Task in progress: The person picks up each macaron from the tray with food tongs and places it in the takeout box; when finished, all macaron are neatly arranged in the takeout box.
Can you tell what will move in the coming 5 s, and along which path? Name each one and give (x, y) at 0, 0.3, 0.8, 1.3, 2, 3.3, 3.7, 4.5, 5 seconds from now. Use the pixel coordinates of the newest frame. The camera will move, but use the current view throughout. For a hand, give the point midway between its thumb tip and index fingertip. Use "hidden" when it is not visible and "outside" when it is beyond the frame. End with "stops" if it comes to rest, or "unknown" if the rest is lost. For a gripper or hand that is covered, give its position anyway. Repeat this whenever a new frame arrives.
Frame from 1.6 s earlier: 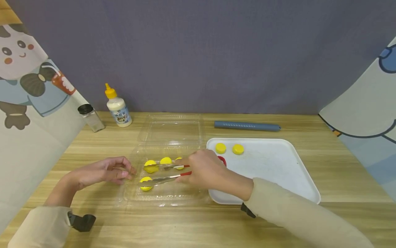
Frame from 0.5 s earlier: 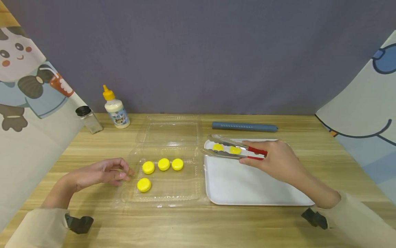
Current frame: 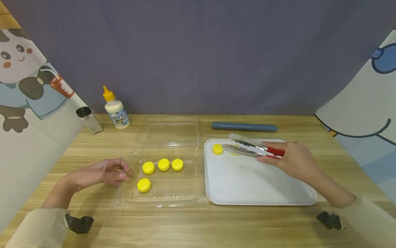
red-handled metal tongs: (267, 151) (270, 151) (265, 152) (265, 153) (268, 155) (229, 158) (209, 164) (190, 173) (190, 174)
yellow macaron: (235, 151) (235, 151) (235, 151) (237, 149) (238, 147) (192, 157) (174, 167) (161, 182) (162, 183)
right hand: (263, 153) (266, 153) (261, 154) (261, 156) (264, 156) (222, 160) (201, 168) (185, 178) (184, 179)

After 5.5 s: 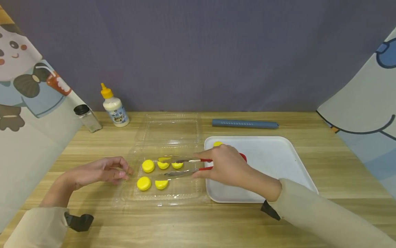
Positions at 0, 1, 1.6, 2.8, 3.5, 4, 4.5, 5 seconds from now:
red-handled metal tongs: (201, 165) (246, 147) (252, 149) (253, 150) (255, 153) (256, 154) (254, 147) (232, 155)
yellow macaron: (218, 145) (218, 145) (218, 145) (221, 145) (224, 150) (225, 149) (219, 142) (194, 155)
right hand: (194, 168) (240, 148) (248, 150) (248, 152) (250, 156) (251, 155) (248, 150) (226, 159)

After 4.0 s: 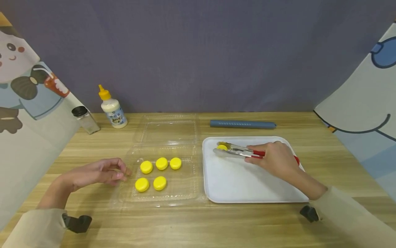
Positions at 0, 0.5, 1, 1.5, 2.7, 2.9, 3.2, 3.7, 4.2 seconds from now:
red-handled metal tongs: (254, 154) (251, 148) (230, 156) (214, 167) (207, 170) (208, 169) (207, 170) (207, 170) (216, 164)
yellow macaron: (222, 149) (216, 143) (192, 156) (179, 173) (181, 184) (181, 183) (179, 183) stops
right hand: (248, 155) (245, 150) (223, 159) (208, 171) (200, 177) (202, 176) (202, 176) (201, 176) (212, 164)

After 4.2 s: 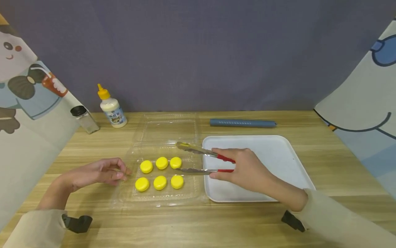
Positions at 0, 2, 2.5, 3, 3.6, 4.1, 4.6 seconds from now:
red-handled metal tongs: (217, 163) (316, 150) (321, 160) (321, 164) stops
right hand: (213, 163) (319, 152) (324, 160) (321, 164) (321, 141) (279, 124) (228, 128)

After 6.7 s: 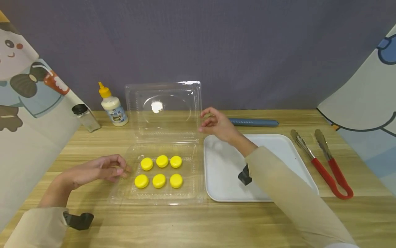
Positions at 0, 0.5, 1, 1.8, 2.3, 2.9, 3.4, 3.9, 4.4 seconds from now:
left hand: (122, 171) (122, 172) (122, 171) (122, 164) (114, 153) (122, 166) (126, 160) (126, 159) (119, 167)
right hand: (201, 124) (201, 111) (202, 108) (204, 130) (205, 176) (205, 186) (205, 178) (206, 194) (205, 196)

